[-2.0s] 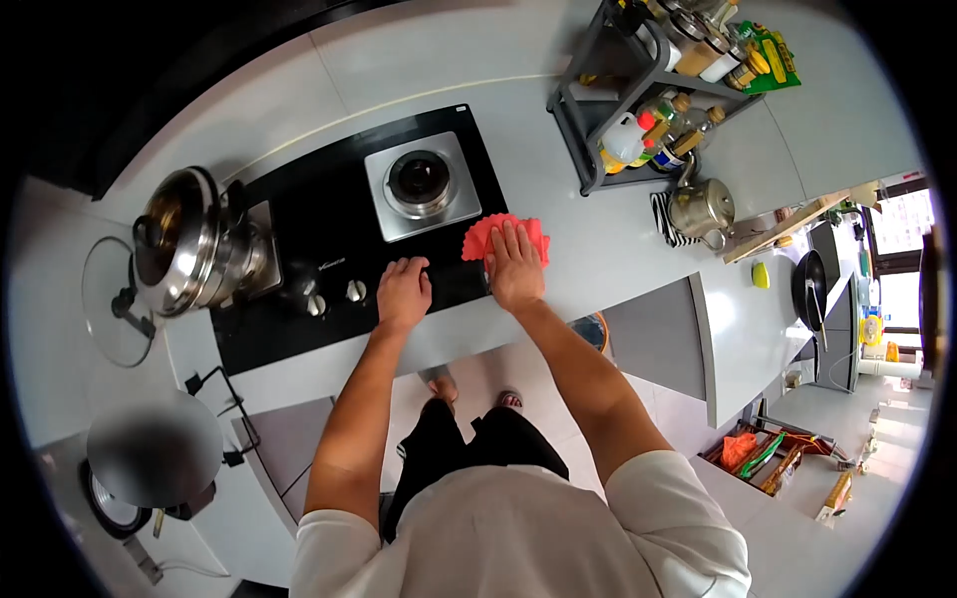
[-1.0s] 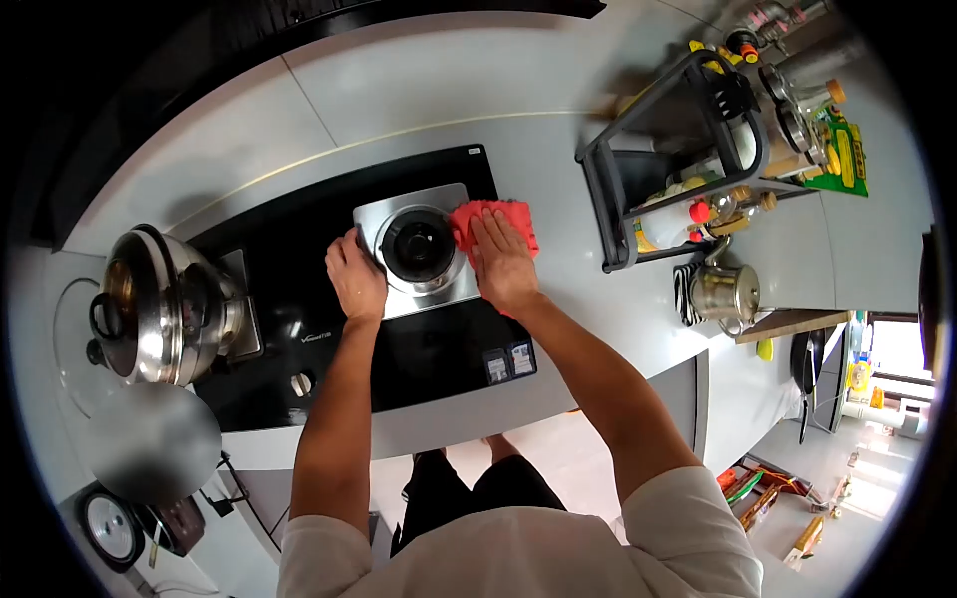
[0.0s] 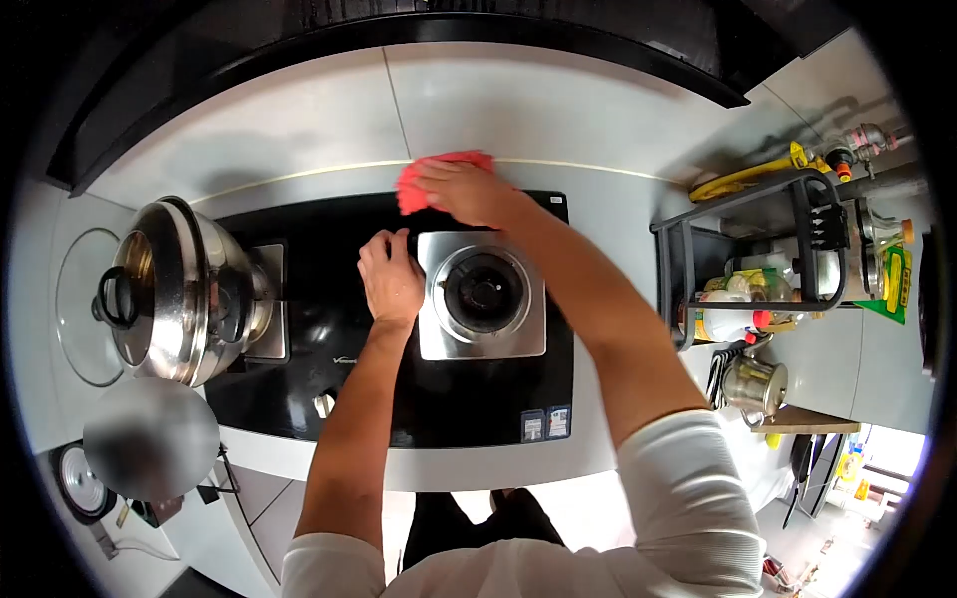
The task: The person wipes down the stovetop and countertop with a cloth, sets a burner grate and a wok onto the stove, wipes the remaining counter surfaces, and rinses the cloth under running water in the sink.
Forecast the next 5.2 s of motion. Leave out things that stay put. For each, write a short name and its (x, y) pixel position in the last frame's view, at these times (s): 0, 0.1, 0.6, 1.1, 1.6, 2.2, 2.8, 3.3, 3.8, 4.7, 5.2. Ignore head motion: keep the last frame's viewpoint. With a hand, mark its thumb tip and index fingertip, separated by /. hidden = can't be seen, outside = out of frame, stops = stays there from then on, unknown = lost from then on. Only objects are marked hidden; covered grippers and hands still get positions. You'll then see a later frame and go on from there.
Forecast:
red cleaning cloth: (444, 179) (444, 178) (597, 203) (615, 194) (519, 197) (341, 184) (490, 174) (536, 111) (408, 87) (568, 93) (634, 121)
left hand: (406, 256)/(406, 230) (406, 254)/(406, 228) (406, 254)/(412, 230) (492, 204)/(486, 182) (379, 248)/(371, 218) (349, 260)/(336, 233) (382, 231)/(370, 208) (400, 216)/(391, 193) (387, 218)/(365, 198) (391, 218)/(371, 197) (442, 202)/(431, 182)
right hand: (432, 200)/(417, 184) (436, 198)/(424, 181) (582, 217)/(582, 194) (589, 191)/(593, 181) (505, 172)/(506, 161) (333, 201)/(327, 198) (500, 146)/(495, 140) (536, 141)/(496, 120) (408, 108)/(360, 92) (533, 114)/(518, 86) (581, 121)/(595, 97)

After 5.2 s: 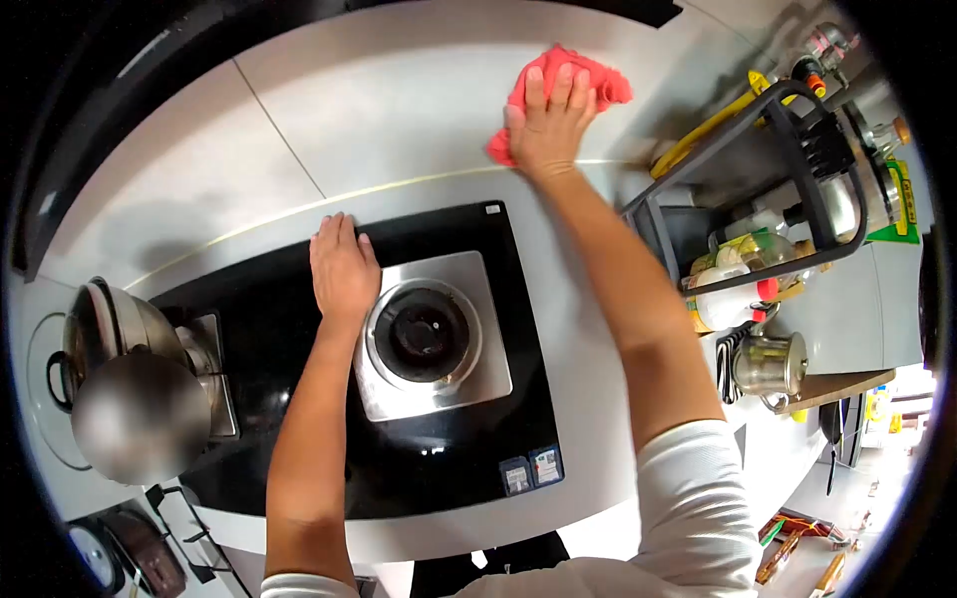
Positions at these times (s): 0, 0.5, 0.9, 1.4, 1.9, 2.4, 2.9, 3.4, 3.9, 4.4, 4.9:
red cleaning cloth: (559, 93) (492, 174) (544, 186) (531, 261) (529, 391) (463, 265) (332, 260) (401, 411) (419, 456) (528, 448) (547, 472)
left hand: (361, 239)/(347, 219) (363, 237)/(352, 220) (362, 237)/(351, 219) (356, 241)/(352, 220) (353, 338)/(348, 311) (296, 400)/(290, 369) (274, 412)/(266, 382) (298, 468)/(290, 439) (345, 527)/(338, 504) (364, 559)/(350, 535) (388, 555)/(376, 531)
right hand: (500, 111)/(505, 75) (468, 178)/(488, 173) (540, 182)/(534, 174) (528, 254)/(510, 243) (532, 423)/(510, 408) (435, 261)/(432, 237) (319, 290)/(292, 263) (393, 442)/(364, 404) (405, 487)/(376, 454) (510, 474)/(505, 442) (537, 500)/(515, 482)

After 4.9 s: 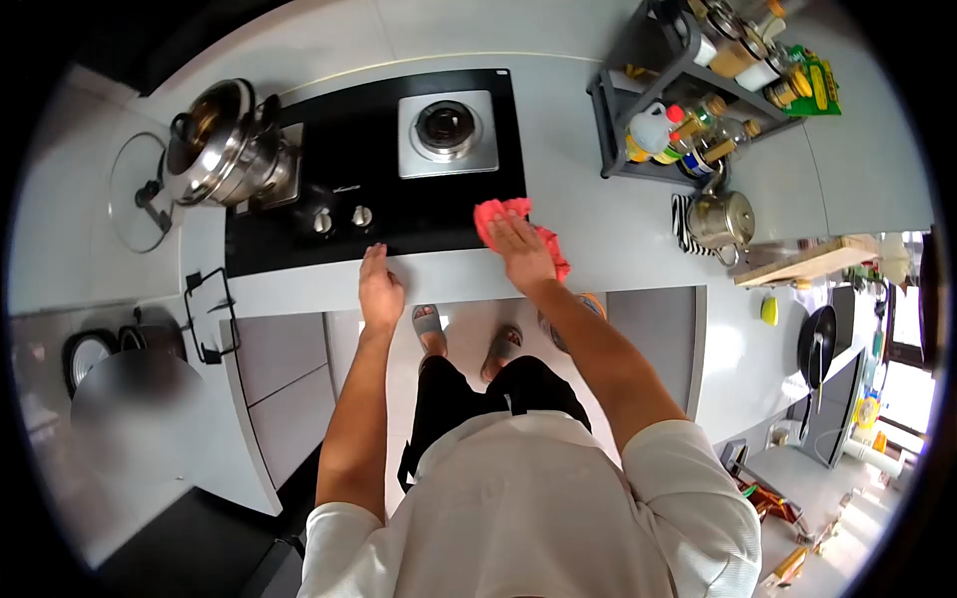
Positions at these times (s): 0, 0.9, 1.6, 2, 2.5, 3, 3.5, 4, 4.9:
red cleaning cloth: (516, 233) (559, 248) (559, 248) (559, 248) (559, 248) (559, 248) (559, 248) (576, 236) (663, 404)
black square burner grate: (211, 315) (211, 315) (205, 325) (222, 330) (409, 195) (450, 141) stops
left hand: (385, 273)/(383, 246) (235, 378)/(220, 370) (204, 366)/(202, 363) (205, 377)/(203, 373) (342, 221)/(342, 212) (388, 137)/(391, 130) (388, 138)/(394, 118) (513, 257)/(528, 245) (593, 401)/(601, 391)
right hand: (505, 250)/(489, 224) (311, 314)/(305, 305) (215, 317)/(218, 315) (242, 337)/(246, 333) (435, 241)/(440, 231) (451, 178)/(459, 171) (441, 179)/(449, 170) (571, 263)/(572, 240) (696, 417)/(699, 398)

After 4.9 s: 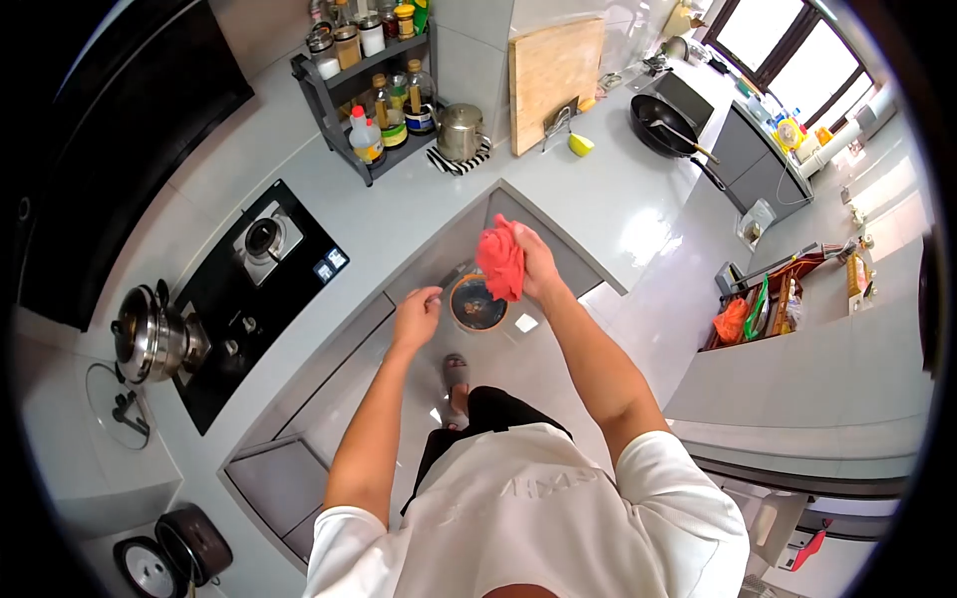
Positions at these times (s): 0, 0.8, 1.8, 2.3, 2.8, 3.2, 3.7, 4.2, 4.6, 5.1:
red cleaning cloth: (501, 259) (605, 235) (653, 207) (665, 187) stops
black wok with spatula: (662, 126) (662, 126) (662, 126) (662, 126) (669, 127) (652, 146) (554, 226) (384, 267) (283, 244) (246, 224)
left hand: (437, 299)/(439, 289) (584, 247)/(580, 238) (638, 199)/(638, 193) (667, 164)/(664, 161) (668, 158)/(660, 152) (648, 175)/(636, 173) (560, 307)/(547, 289) (398, 370)/(377, 347) (283, 339)/(265, 322) (229, 297)/(223, 283)
right hand: (516, 234)/(505, 223) (620, 230)/(619, 215) (664, 209)/(663, 193) (709, 160)/(711, 147) (708, 168)/(709, 168) (717, 203)/(716, 201) (669, 295)/(666, 288) (520, 319)/(513, 311) (365, 304)/(367, 298) (259, 286)/(266, 279)

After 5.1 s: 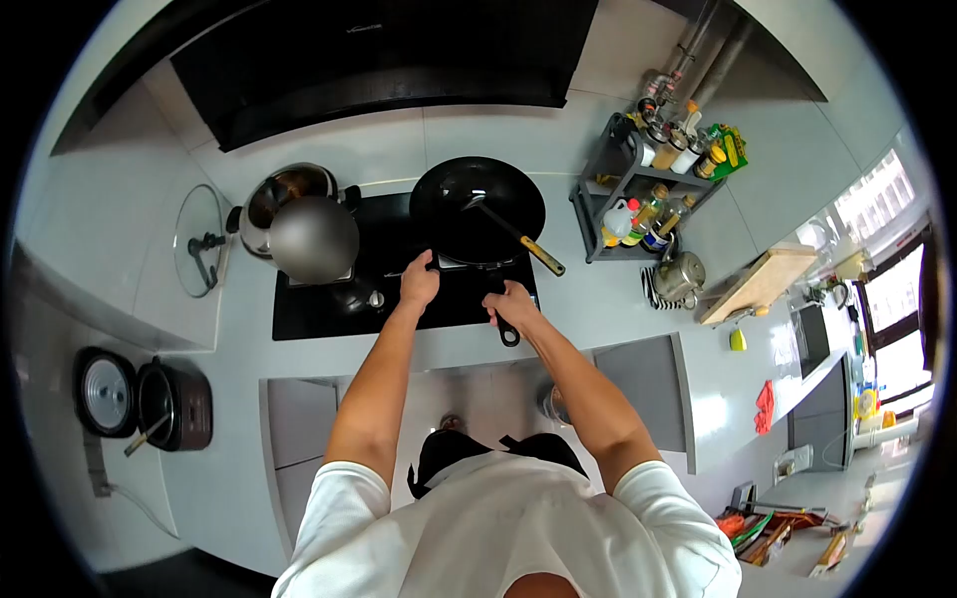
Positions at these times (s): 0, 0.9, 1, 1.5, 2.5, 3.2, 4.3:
red cleaning cloth: (764, 407) (764, 407) (764, 407) (764, 407) (765, 400) (790, 378) (788, 362)
left hand: (431, 271)/(429, 250) (467, 247)/(467, 222) (533, 255)/(538, 227) (711, 416)/(719, 402) (758, 403)/(762, 395) (785, 380)/(787, 371) (766, 372)/(767, 360)
right hand: (486, 300)/(493, 297) (528, 296)/(531, 306) (566, 330)/(564, 330) (700, 455)/(700, 449) (778, 407)/(783, 397) (802, 377)/(804, 367) (796, 358)/(799, 349)

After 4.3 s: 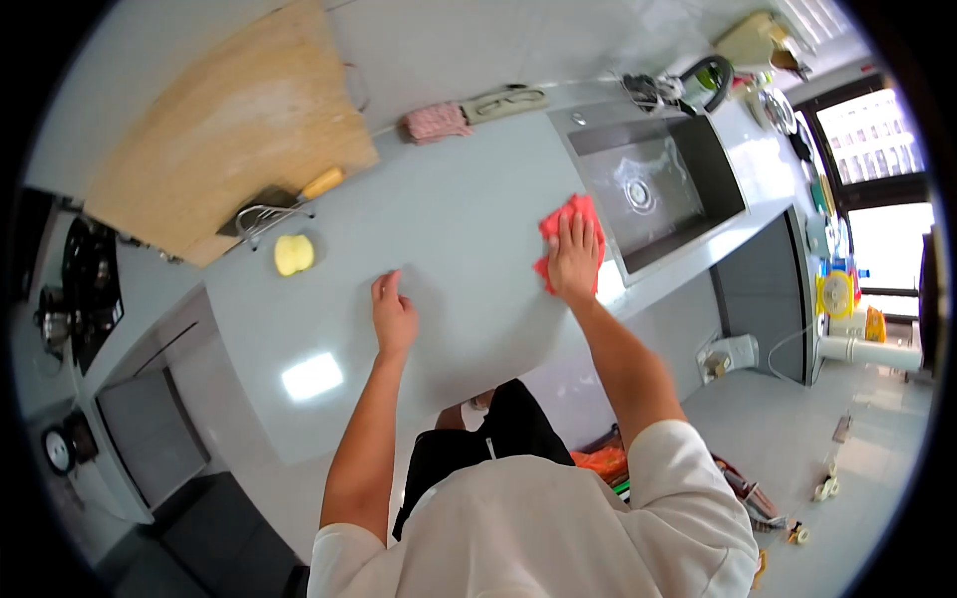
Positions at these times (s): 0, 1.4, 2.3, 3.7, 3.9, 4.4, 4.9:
red cleaning cloth: (571, 239) (559, 179) (631, 280) (749, 212) (752, 206) (718, 136) (684, 97)
left hand: (397, 296)/(398, 270) (490, 256)/(494, 232) (608, 303)/(613, 281) (741, 201)/(743, 192) (748, 189)/(750, 181) (731, 164)/(730, 153) (722, 167)/(718, 156)
right hand: (553, 238)/(566, 214) (554, 169)/(576, 151) (644, 305)/(644, 278) (760, 202)/(768, 207) (763, 195)/(772, 200) (734, 139)/(734, 127) (703, 107)/(698, 94)

